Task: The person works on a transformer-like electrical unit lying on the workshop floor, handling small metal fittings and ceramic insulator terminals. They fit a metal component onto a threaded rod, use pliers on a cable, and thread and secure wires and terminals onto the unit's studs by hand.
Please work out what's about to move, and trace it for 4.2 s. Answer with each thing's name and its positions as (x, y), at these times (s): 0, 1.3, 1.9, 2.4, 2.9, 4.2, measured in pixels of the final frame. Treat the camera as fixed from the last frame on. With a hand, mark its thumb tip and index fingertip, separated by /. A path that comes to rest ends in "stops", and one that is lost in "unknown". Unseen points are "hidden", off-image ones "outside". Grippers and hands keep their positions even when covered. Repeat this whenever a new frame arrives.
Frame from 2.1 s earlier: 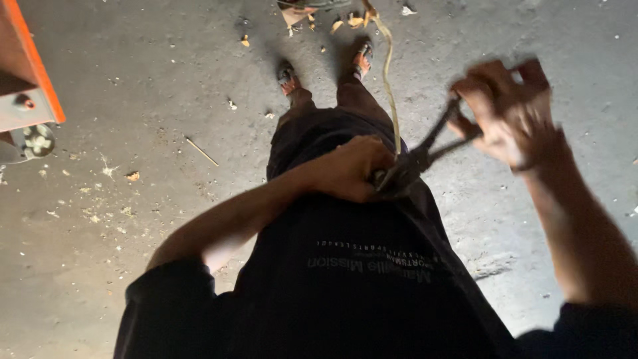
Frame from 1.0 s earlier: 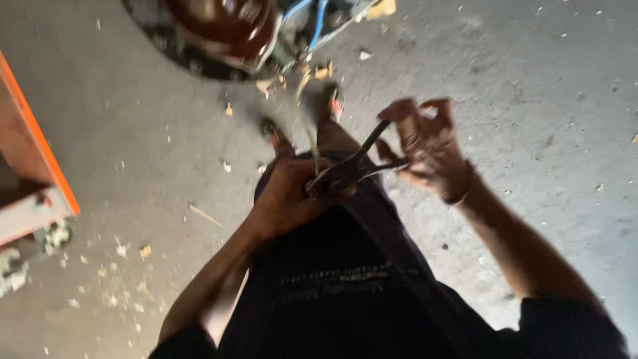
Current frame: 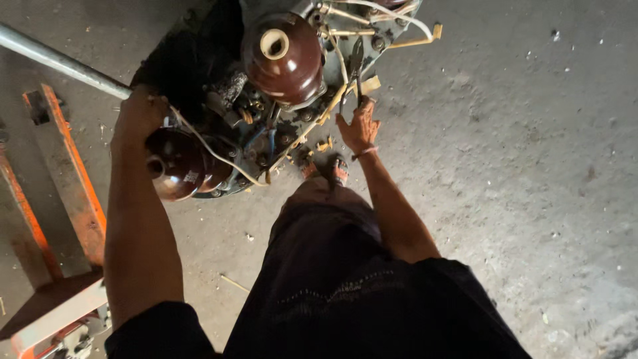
dark metal cutting pliers: (353, 76) (357, 151) (357, 151) (355, 150) (447, 154) hidden
threaded brass terminal rod: (349, 15) hidden hidden hidden hidden (528, 94)
tan paper-wrapped lead wire: (411, 40) hidden hidden hidden hidden (452, 45)
left hand: (169, 92)/(156, 87) (388, 93)/(369, 68) (300, 144)/(299, 135) unknown
right hand: (334, 109)/(362, 91) (431, 36)/(413, 42) (381, 175)/(390, 172) (354, 161)/(355, 147) (437, 152)/(435, 144) (542, 100)/(523, 68)

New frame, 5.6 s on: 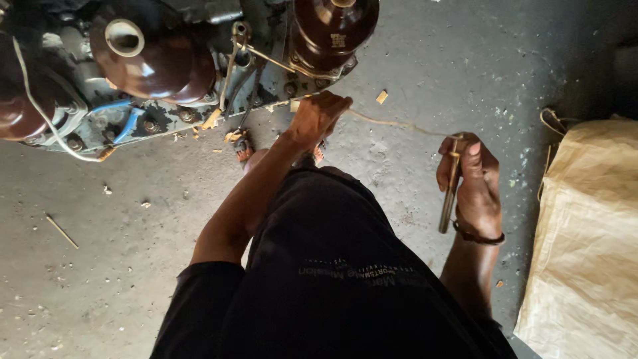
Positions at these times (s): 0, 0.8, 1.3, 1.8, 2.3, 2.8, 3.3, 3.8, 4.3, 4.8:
threaded brass terminal rod: (451, 187) (452, 153) (436, 143) (431, 105) (421, 97) (405, 92) (404, 81) (399, 78) (438, 94) (404, 77)
tan paper-wrapped lead wire: (384, 122) (368, 134) (364, 130) (344, 111) (337, 105) (331, 99) (326, 98) (320, 98) stops
left hand: (341, 111)/(350, 102) (431, 151)/(445, 139) (423, 146)/(443, 134) (409, 111)/(428, 99) (396, 104)/(406, 99) (387, 94)/(401, 79) (386, 89)/(399, 71) (381, 87)/(394, 66) (378, 91)/(394, 69) (378, 94)/(393, 72)
right hand: (482, 146)/(444, 151) (463, 150)/(447, 150) (450, 132)/(431, 140) (443, 87)/(423, 106) (425, 78)/(404, 104) (409, 62)/(388, 91) (412, 47)/(396, 91) (398, 44)/(399, 76) (404, 47)/(409, 69) (394, 48)/(396, 83)

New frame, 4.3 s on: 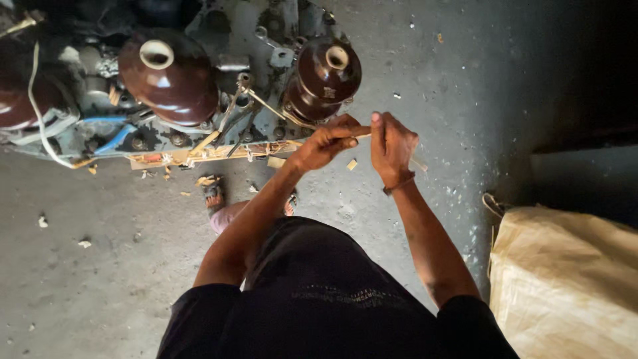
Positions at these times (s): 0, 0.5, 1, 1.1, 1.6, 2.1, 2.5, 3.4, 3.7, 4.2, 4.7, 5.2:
threaded brass terminal rod: (404, 153) (376, 139) (375, 144) (385, 154) (378, 160) (373, 142) (381, 164) (393, 167) (425, 116) (410, 85) (405, 85) (395, 111)
tan paper-wrapped lead wire: (309, 145) (305, 146) (303, 146) (302, 145) (303, 145) (302, 145) (302, 146) (300, 146) (313, 144) (333, 133) (328, 125) (316, 137)
left hand: (356, 145)/(369, 129) (355, 148)/(369, 133) (357, 150)/(368, 136) (357, 148)/(367, 136) (358, 143)/(368, 132) (354, 146)/(363, 133) (352, 147)/(364, 133) (347, 146)/(360, 136) (346, 141)/(353, 134) (339, 142)/(336, 123) (330, 127)/(319, 122) (339, 133)/(342, 118)
right hand: (379, 113)/(381, 133) (369, 116)/(369, 143) (373, 118)/(375, 141) (366, 121)/(369, 150) (380, 118)/(369, 140) (366, 120)/(372, 137) (365, 119)/(362, 148) (360, 126)/(375, 148) (353, 124)/(383, 127) (382, 110)/(385, 90) (371, 112)/(383, 87) (363, 130)/(376, 99)

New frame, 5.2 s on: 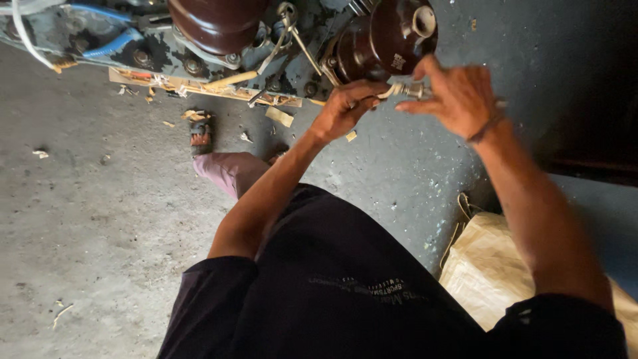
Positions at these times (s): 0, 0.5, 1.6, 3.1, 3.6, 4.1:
threaded brass terminal rod: (444, 96) (413, 104) (457, 108) (390, 137) (381, 176) (381, 181)
tan paper-wrapped lead wire: (349, 102) (339, 106) (355, 103) (331, 112) (324, 115) (321, 118)
left hand: (377, 103)/(385, 87) (383, 112)/(399, 98) (377, 104)/(377, 97) (365, 135)/(380, 127) (361, 141)/(377, 135) (349, 155)/(367, 149)
right hand: (402, 107)/(426, 77) (403, 98)/(410, 94) (393, 114)/(424, 109) (383, 135)/(392, 129) (379, 130)/(371, 157) (370, 140)/(366, 163)

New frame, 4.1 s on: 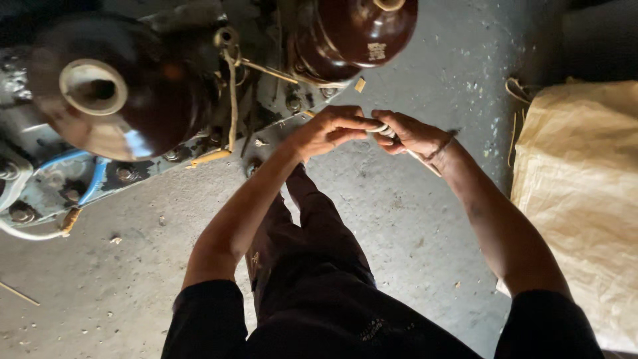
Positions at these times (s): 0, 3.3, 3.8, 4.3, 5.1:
threaded brass terminal rod: (411, 152) hidden hidden hidden (389, 61)
tan paper-wrapped lead wire: (317, 116) (352, 52) (319, 47) (373, 73) (345, 116)
left hand: (365, 141)/(381, 128) (290, 68)/(285, 46) (304, 46)/(310, 27) (339, 97)/(345, 82) (367, 77)/(367, 66)

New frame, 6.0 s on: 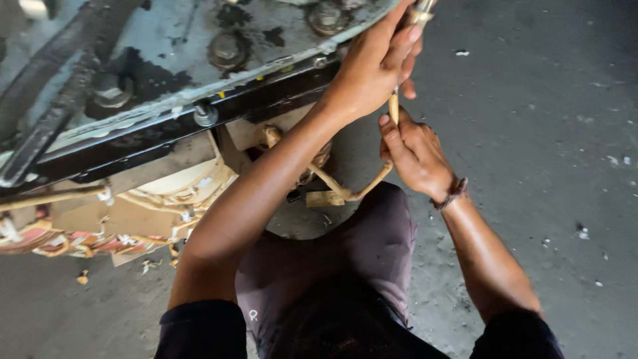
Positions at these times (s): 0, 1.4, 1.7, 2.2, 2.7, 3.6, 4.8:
threaded brass terminal rod: (421, 14) (324, 56) (309, 57) hidden hidden hidden hidden
tan paper-wrapped lead wire: (379, 177) (357, 185) (365, 171) (373, 157) (374, 145) (375, 123) (345, 109)
left hand: (417, 38)/(421, 4) (326, 53)/(322, 46) (319, 63)/(318, 47) (316, 46)/(309, 26) (323, 37)/(320, 25) (342, 39)/(356, 32) (350, 105)/(334, 126)
right hand: (385, 121)/(387, 134) (356, 130)/(359, 112) (348, 113)/(349, 92) (351, 90)/(354, 72) (338, 76)/(343, 61) (364, 115)/(372, 99) (328, 61)/(334, 65)

